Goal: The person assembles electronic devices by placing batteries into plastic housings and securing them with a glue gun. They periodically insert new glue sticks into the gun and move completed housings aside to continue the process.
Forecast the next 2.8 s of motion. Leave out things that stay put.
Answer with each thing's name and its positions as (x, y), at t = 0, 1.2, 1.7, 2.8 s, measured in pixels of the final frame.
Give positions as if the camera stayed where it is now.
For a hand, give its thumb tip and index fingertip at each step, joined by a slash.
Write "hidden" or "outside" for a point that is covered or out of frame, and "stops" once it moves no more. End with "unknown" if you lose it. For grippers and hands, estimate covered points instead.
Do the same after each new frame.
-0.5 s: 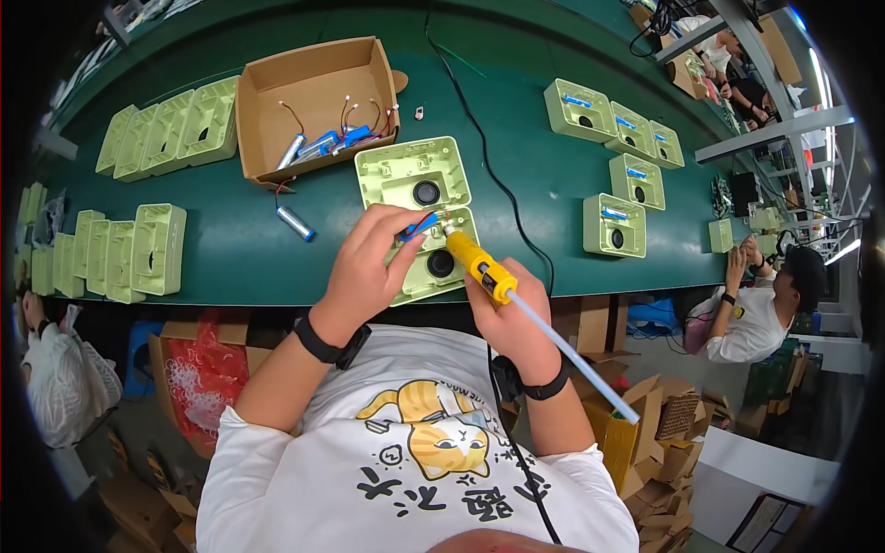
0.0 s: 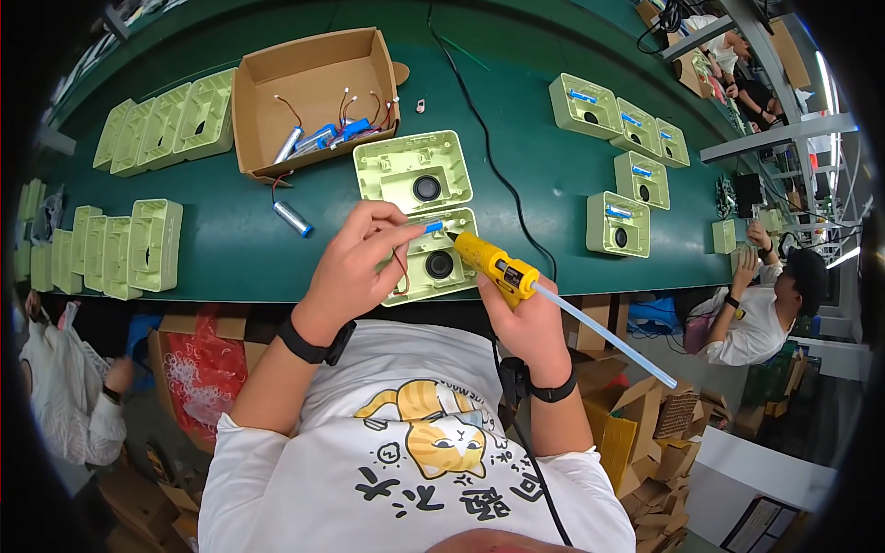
yellow hot glue gun: (495, 264) (490, 270) (494, 284) (474, 317)
blue cylindrical battery with wires: (427, 228) (419, 235) (418, 248) (424, 263)
light green plastic housing with speaker: (430, 257) (424, 259) (420, 270) (430, 291)
left hand: (405, 246)/(419, 230) (396, 298)/(405, 246) (400, 323)/(405, 258) (429, 346)/(401, 269)
right hand: (480, 280)/(486, 270) (473, 284)/(475, 282) (476, 296)/(475, 288) (463, 332)/(464, 320)

